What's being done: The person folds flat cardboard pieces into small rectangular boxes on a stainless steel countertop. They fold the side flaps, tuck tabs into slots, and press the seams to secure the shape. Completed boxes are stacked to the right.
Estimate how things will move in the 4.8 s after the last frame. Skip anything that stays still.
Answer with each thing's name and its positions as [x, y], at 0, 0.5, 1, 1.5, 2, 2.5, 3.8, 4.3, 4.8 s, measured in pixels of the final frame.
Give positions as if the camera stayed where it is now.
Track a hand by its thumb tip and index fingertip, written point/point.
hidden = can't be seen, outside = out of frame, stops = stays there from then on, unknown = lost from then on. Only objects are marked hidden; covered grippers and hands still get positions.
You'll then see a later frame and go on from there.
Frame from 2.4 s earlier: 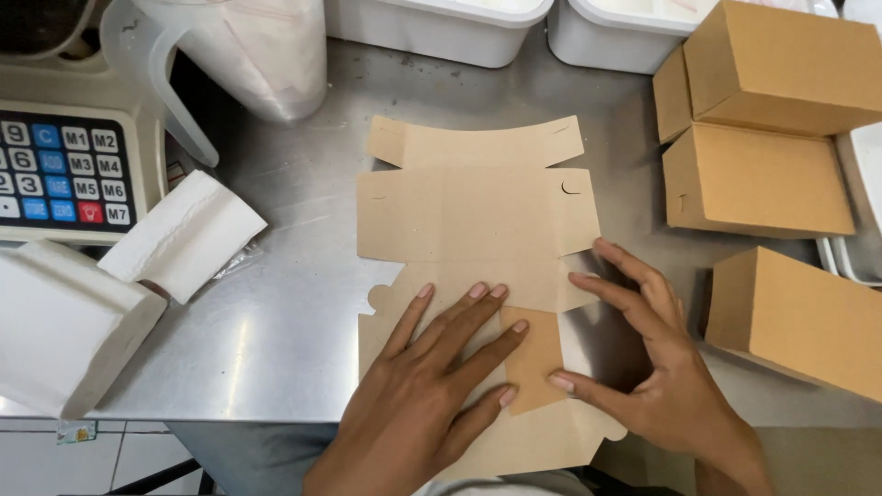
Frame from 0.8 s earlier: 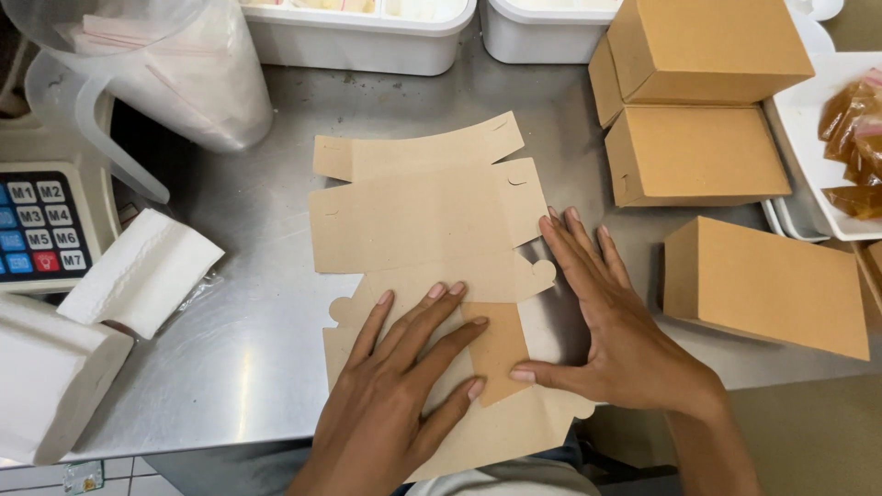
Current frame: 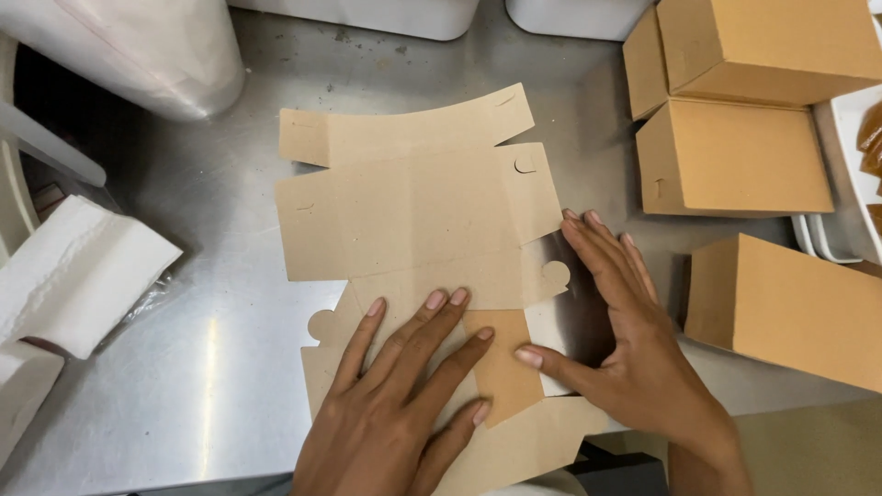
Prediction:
flat brown cardboard box blank: [427, 292] [428, 290] [440, 294] [442, 291] [442, 287] [433, 289] [444, 307] [447, 311] [448, 315]
left hand: [489, 397]/[489, 329] [491, 405]/[493, 339] [494, 411]/[493, 341] [490, 404]/[492, 339] [497, 398]/[491, 334] [493, 418]/[489, 335] [500, 438]/[503, 354] [502, 444]/[506, 361] [504, 448]/[506, 364]
right hand: [523, 353]/[563, 223] [521, 303]/[565, 207] [537, 362]/[576, 225] [540, 377]/[568, 231] [533, 326]/[569, 210] [530, 304]/[585, 193] [533, 324]/[569, 223] [537, 324]/[567, 225] [537, 380]/[574, 228]

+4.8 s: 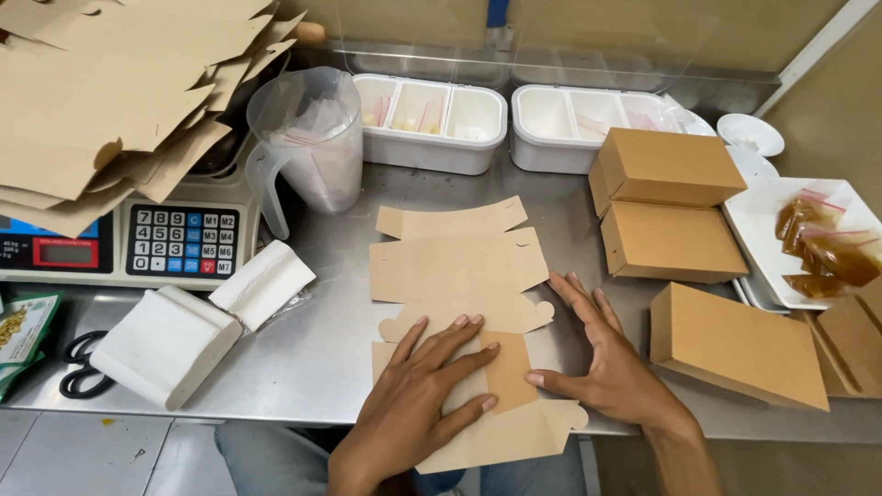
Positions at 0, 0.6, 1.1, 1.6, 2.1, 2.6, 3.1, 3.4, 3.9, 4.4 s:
flat brown cardboard box blank: [464, 320] [469, 311] [470, 291] [474, 288] [432, 264] [431, 265] [433, 264] [431, 265] [432, 272] [449, 273]
left hand: [496, 399]/[500, 347] [483, 392]/[500, 343] [488, 347]/[493, 324] [489, 341]/[490, 321] [447, 312]/[449, 290] [444, 311]/[449, 284] [410, 234]/[407, 243] [367, 259]/[351, 255] [382, 272]/[353, 268] [396, 280]/[367, 280]
right hand: [528, 378]/[549, 275] [522, 351]/[543, 272] [523, 322]/[542, 256] [527, 319]/[541, 260] [478, 329]/[491, 243] [478, 330]/[480, 247] [485, 299]/[501, 231] [490, 289]/[496, 225] [467, 293]/[441, 248] [495, 287]/[455, 254]

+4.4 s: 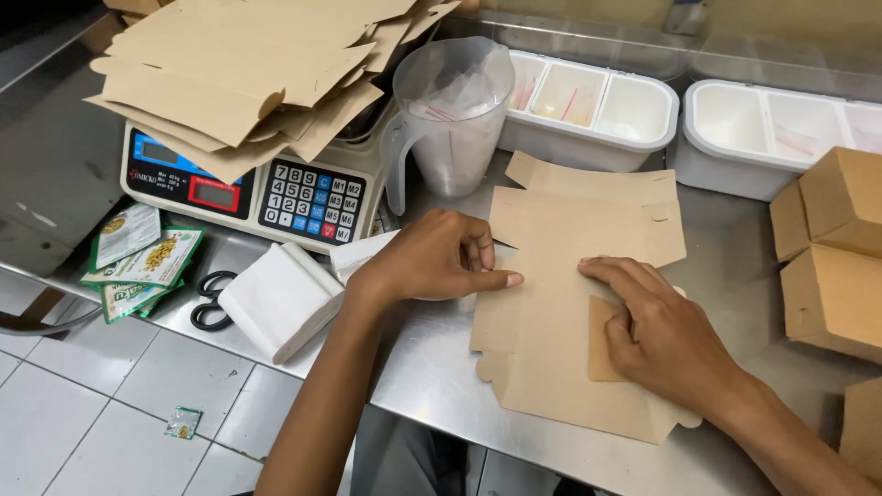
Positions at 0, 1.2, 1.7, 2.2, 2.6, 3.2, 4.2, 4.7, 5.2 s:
left hand: [518, 285]/[482, 278] [531, 349]/[564, 253] [525, 351]/[566, 253] [529, 323]/[563, 245] [531, 294]/[558, 236] [541, 297]/[560, 243] [529, 347]/[562, 247] [532, 315]/[563, 245] [538, 321]/[571, 254]
right hand: [627, 316]/[582, 267] [560, 337]/[576, 251] stops

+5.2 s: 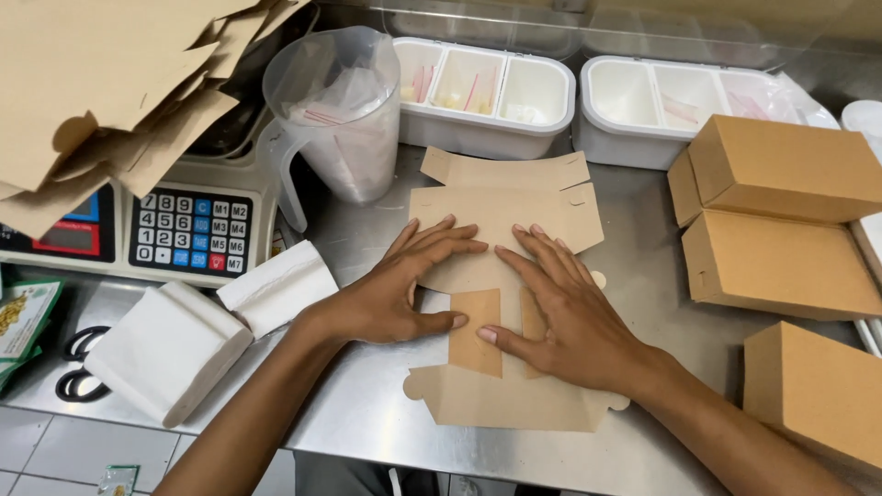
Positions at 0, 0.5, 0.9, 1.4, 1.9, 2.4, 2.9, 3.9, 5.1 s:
left hand: [462, 324]/[487, 250] [458, 295]/[483, 245] [460, 332]/[486, 259] [453, 357]/[490, 262] [456, 330]/[487, 258] [453, 310]/[482, 247] [454, 296]/[481, 248] [462, 363]/[485, 252] [464, 318]/[484, 244]

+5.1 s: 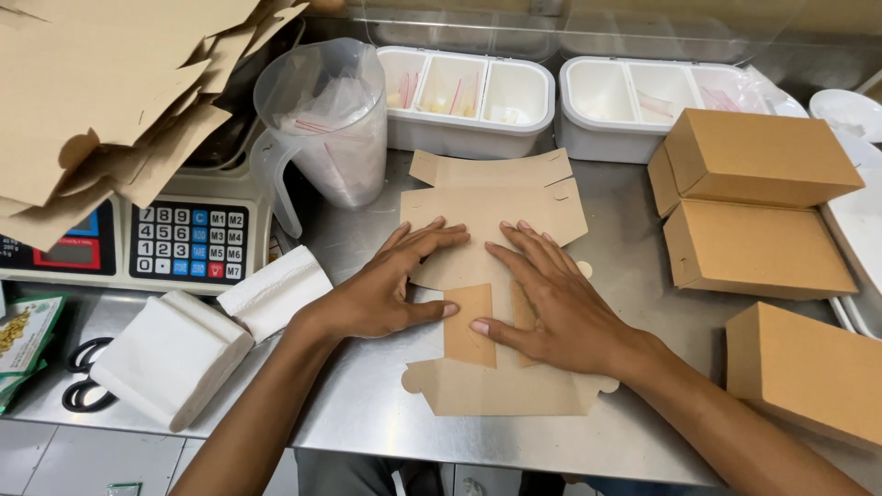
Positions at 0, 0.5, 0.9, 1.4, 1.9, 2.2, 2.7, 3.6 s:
flat brown cardboard box blank: [502, 277] [502, 277] [502, 275] [501, 276] [502, 277] [500, 279] [496, 284] [463, 291]
left hand: [457, 312]/[474, 240] [449, 288]/[466, 237] [450, 283]/[469, 241] [450, 294]/[469, 240] [446, 339]/[472, 251] [447, 309]/[472, 269] [434, 340]/[443, 309] [370, 192]/[401, 187]
right hand: [475, 326]/[485, 246] [475, 327]/[485, 246] [475, 323]/[502, 223] [477, 325]/[497, 229] [477, 327]/[494, 233] [502, 318]/[483, 290] [562, 311]/[535, 302] [583, 287]/[572, 269]

